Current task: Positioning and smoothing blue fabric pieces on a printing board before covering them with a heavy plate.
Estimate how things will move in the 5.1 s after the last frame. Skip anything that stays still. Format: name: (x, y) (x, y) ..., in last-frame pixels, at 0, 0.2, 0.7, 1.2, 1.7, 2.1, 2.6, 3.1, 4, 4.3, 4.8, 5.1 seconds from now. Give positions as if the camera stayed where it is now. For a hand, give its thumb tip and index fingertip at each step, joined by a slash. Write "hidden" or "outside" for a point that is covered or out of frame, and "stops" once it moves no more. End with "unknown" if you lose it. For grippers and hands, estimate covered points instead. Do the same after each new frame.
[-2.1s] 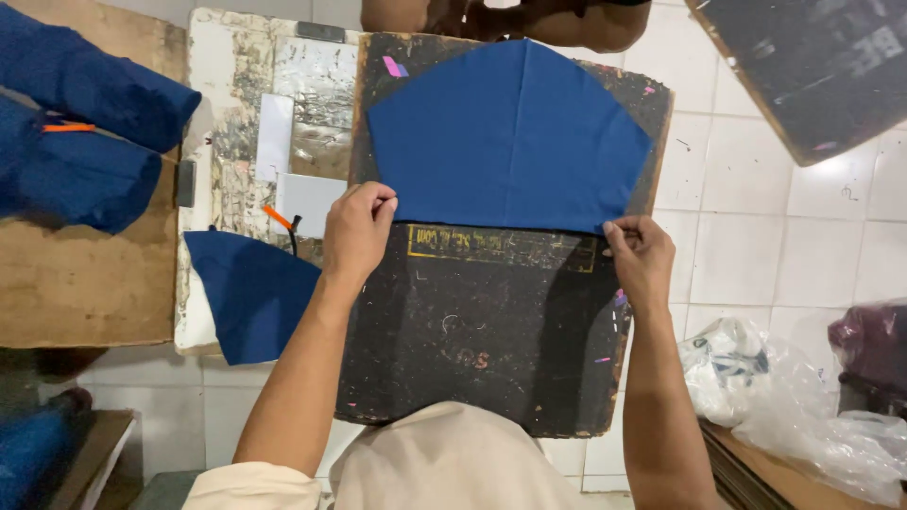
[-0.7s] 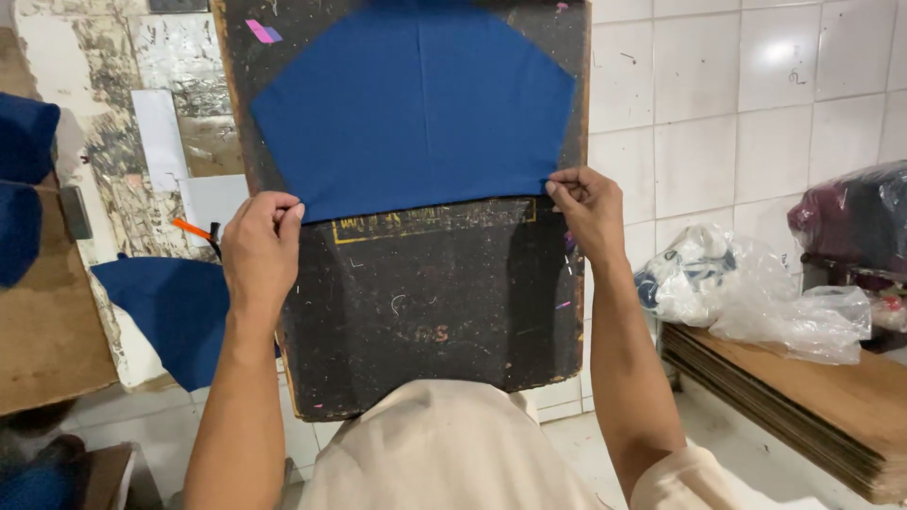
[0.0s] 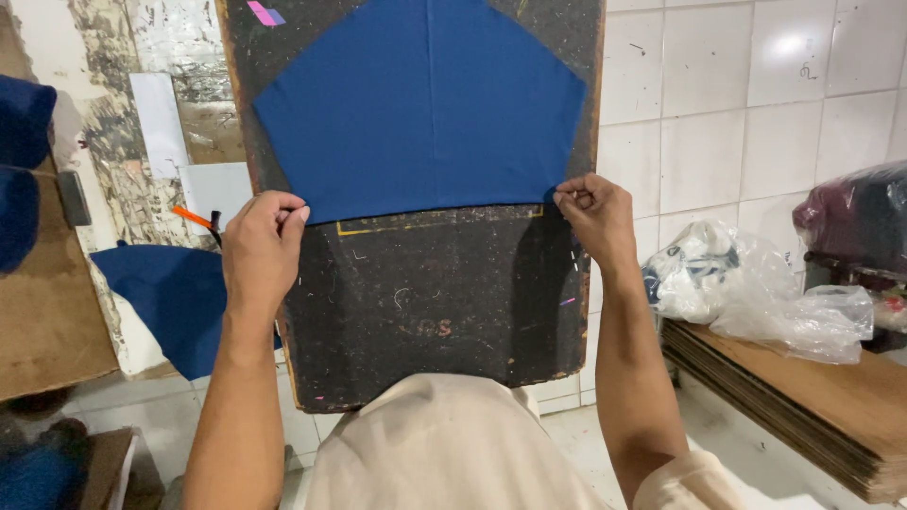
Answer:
left hand: (303, 212)/(301, 205) (305, 209)/(302, 205) (305, 198)/(291, 199) (419, 163)/(444, 121) (429, 287)/(422, 230) (266, 157)/(239, 122) (272, 116)/(261, 108) (399, 174)/(384, 117) (454, 347)/(452, 291) (422, 372)/(410, 326) (415, 374)/(399, 331) (414, 371)/(400, 330)
right hand: (561, 199)/(561, 191) (560, 199)/(561, 190) (561, 200)/(566, 194) (438, 117)/(417, 55) (454, 247)/(422, 201) (448, 254)/(423, 201) (447, 253)/(421, 199) (449, 243)/(430, 184) (449, 277)/(420, 239) (458, 313)/(450, 271) (441, 248)/(447, 237) (437, 237)/(451, 238)

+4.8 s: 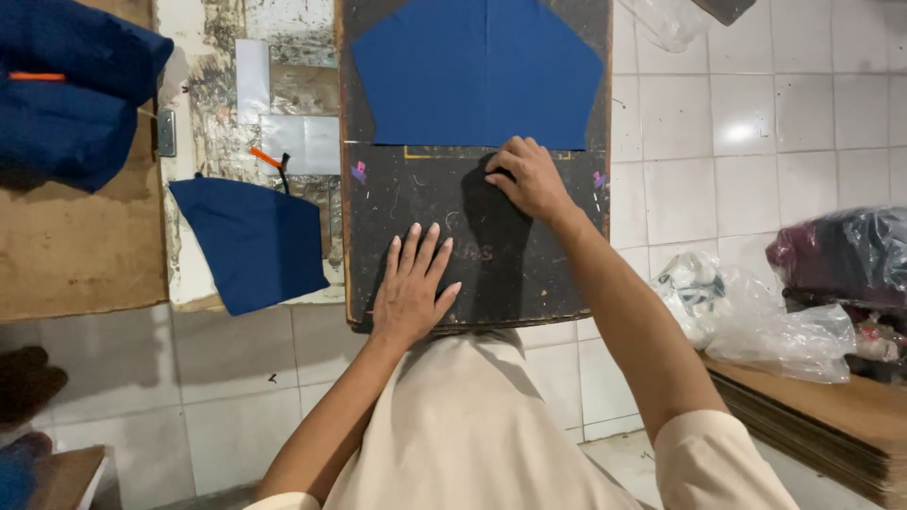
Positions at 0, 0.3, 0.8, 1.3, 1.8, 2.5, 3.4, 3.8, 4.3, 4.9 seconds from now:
blue fabric sleeve piece: (252, 241) (252, 241) (252, 241) (252, 241) (252, 241) (249, 239) (256, 236) (188, 185) (377, 305) (438, 369)
left hand: (461, 285)/(451, 241) (460, 284)/(451, 241) (466, 280)/(457, 237) (488, 298)/(477, 264) (293, 302)/(290, 305) (299, 292)/(297, 283) (243, 247)/(242, 246) (47, 144)/(69, 157) (326, 357)/(285, 350) (550, 340)/(547, 333)
right hand: (485, 180)/(491, 171) (484, 167)/(495, 170) (581, 233)/(580, 239) (637, 384)/(629, 348) (509, 372)/(507, 358) (482, 397)/(489, 386) (507, 362)/(513, 354) (649, 266)/(646, 255) (591, 230)/(616, 197) (579, 326)/(564, 235)

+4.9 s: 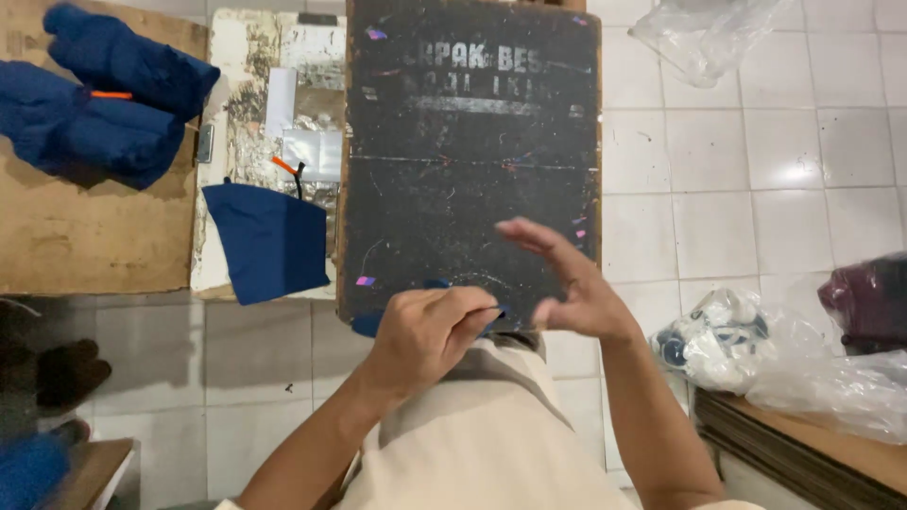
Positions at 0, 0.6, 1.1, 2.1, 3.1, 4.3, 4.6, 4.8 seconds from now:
blue fabric sleeve piece: (371, 322) (567, 195) (499, 16) (480, 83) (479, 69) (478, 89) stops
left hand: (488, 310)/(489, 305) (400, 242)/(414, 233) outside (378, 51)/(358, 35) (380, 122)/(380, 119) (379, 139)/(378, 136) stops
right hand: (529, 305)/(524, 222) (699, 169)/(697, 170) (668, 14)/(661, 24) (580, 71)/(595, 50) (573, 136)/(581, 132) (575, 163)/(578, 159) stops

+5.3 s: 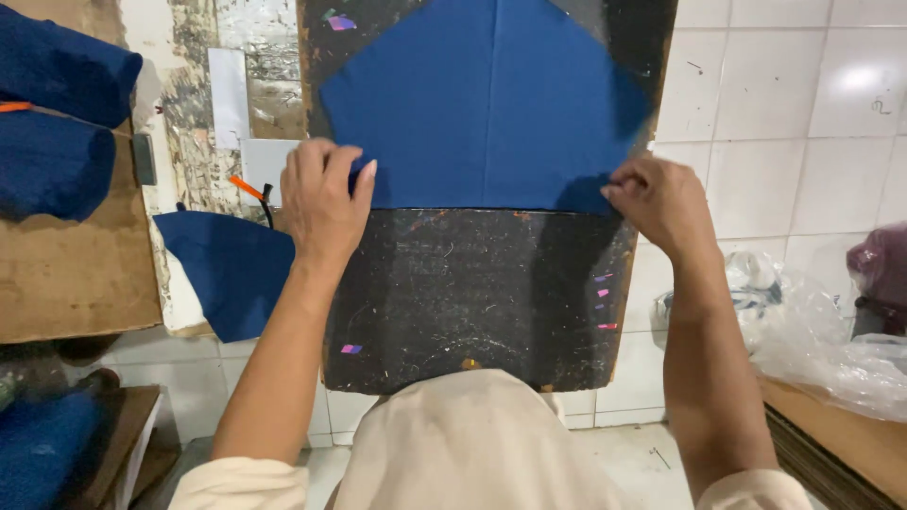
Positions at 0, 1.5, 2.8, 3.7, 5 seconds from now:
blue fabric sleeve piece: (486, 106) (487, 125) (487, 125) hidden hidden
left hand: (376, 164)/(363, 156) (444, 125)/(403, 68) (355, 383)/(317, 354) (288, 347)/(280, 327) (301, 311)/(295, 312)
right hand: (605, 193)/(608, 182) (455, 90)/(441, 12) (572, 369)/(621, 328) (655, 335)/(650, 318) (494, 397)/(509, 387)

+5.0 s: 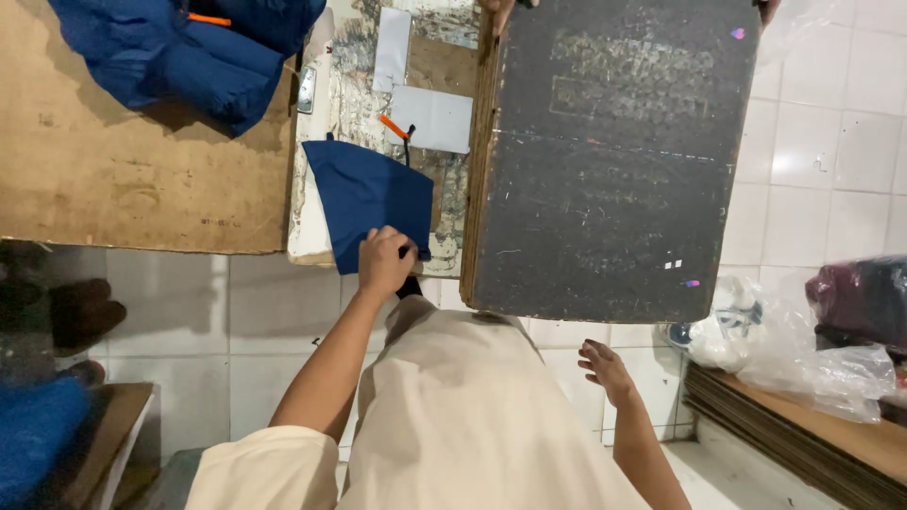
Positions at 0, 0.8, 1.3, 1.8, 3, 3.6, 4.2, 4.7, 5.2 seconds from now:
blue fabric sleeve piece: (368, 203) (371, 201) (467, 216) (727, 389) outside (628, 47) (615, 55) (633, 43) (627, 56)
left hand: (414, 248)/(408, 249) (401, 239)/(398, 243) (464, 205)/(456, 202) (709, 362)/(702, 327) outside (538, 28)/outside (505, 9)/(495, 10) (534, 92)/(531, 78) (527, 109)/(528, 105)
right hand: (583, 341)/(587, 340) (655, 356)/(647, 354) (786, 302)/(779, 291) (767, 374)/(755, 359) outside/(850, 35) (734, 65)/(753, 49) (743, 64)/(749, 69) (711, 122)/(716, 125) (704, 141)/(706, 135)

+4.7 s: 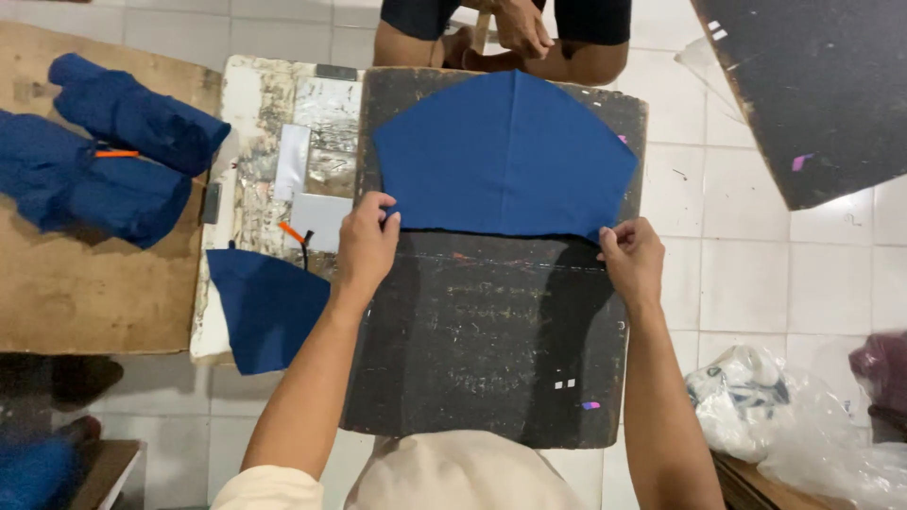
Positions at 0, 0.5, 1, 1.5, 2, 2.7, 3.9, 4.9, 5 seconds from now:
blue fabric sleeve piece: (506, 159) (503, 171) (500, 172) (500, 181) (507, 180) (502, 180) (498, 185) stops
left hand: (394, 216)/(390, 202) (387, 232)/(389, 228) (390, 235)/(390, 232) (388, 242)/(388, 237) (392, 241)/(389, 238) (402, 219)/(391, 219) (422, 247)/(381, 203) (419, 193)/(363, 163) (421, 198)/(376, 164)
right hand: (606, 231)/(615, 233) (602, 250)/(608, 242) (602, 258)/(605, 252) (603, 270)/(604, 262) (606, 272)/(607, 264) (601, 260)/(607, 254) (563, 260)/(561, 211) (465, 164)/(477, 113) (456, 199)/(466, 150)

